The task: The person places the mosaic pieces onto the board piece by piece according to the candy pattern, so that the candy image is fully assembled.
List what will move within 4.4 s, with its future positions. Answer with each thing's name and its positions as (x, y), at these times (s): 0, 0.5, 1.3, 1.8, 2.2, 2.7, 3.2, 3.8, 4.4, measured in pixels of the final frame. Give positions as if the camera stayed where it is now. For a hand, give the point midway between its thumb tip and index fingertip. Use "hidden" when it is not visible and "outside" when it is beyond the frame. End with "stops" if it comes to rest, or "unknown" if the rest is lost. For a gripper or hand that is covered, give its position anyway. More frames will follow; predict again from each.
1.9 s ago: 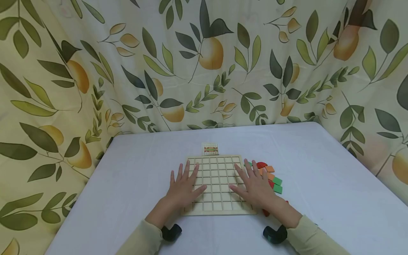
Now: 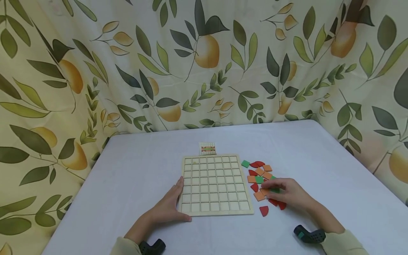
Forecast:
orange square tile: (265, 192) (264, 191) (264, 189) (263, 186) (256, 182) (247, 179) (241, 180) (239, 179) (238, 179)
right hand: (269, 190) (270, 189) (269, 189) (269, 186) (263, 181) (252, 178) (246, 179) stops

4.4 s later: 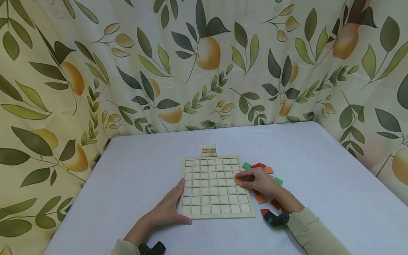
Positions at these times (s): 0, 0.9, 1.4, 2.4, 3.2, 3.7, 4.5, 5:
red quarter-circle tile: (261, 165) hidden hidden (261, 165) (262, 164) (259, 163) (246, 168) (241, 172)
right hand: (244, 180) (257, 169) (263, 165) (267, 163) (269, 163) (266, 162) (253, 166) (246, 171)

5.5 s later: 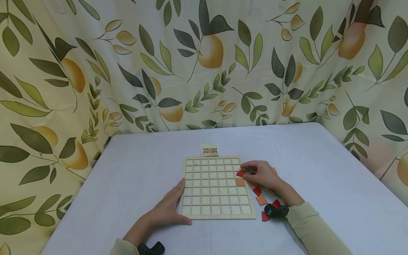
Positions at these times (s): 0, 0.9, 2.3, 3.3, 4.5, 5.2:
right hand: (248, 171) (247, 172) (249, 171) (260, 167) (261, 166) (264, 166)

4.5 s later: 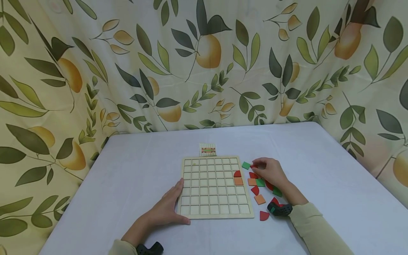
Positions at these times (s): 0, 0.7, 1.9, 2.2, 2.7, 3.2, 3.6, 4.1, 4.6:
red quarter-circle tile: (254, 167) (255, 167) (250, 169) (245, 173) (244, 180) (241, 186) stops
right hand: (259, 165) (262, 165) (258, 168) (253, 174) (252, 180) (248, 186) stops

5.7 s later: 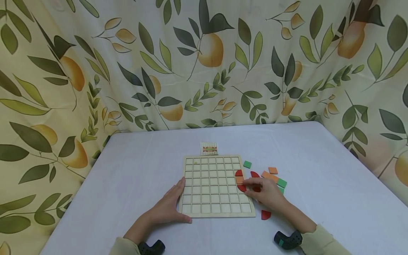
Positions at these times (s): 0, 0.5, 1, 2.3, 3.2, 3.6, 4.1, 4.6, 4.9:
red quarter-circle tile: (254, 174) (254, 174) (254, 174) (254, 173) (253, 172) (246, 171) (238, 170) (232, 171) (229, 172)
right hand: (250, 187) (264, 182) (263, 175) (260, 171) (257, 172) (252, 171) (244, 169) (237, 170) (234, 172)

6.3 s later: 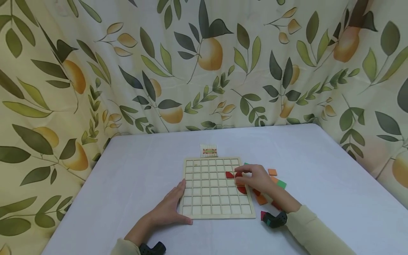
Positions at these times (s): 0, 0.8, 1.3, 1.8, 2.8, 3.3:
green square tile: (282, 184) (282, 184) (282, 184) (282, 184) (280, 181) (259, 178)
right hand: (242, 174) (267, 180) (278, 183) (286, 183) (286, 180) (267, 177)

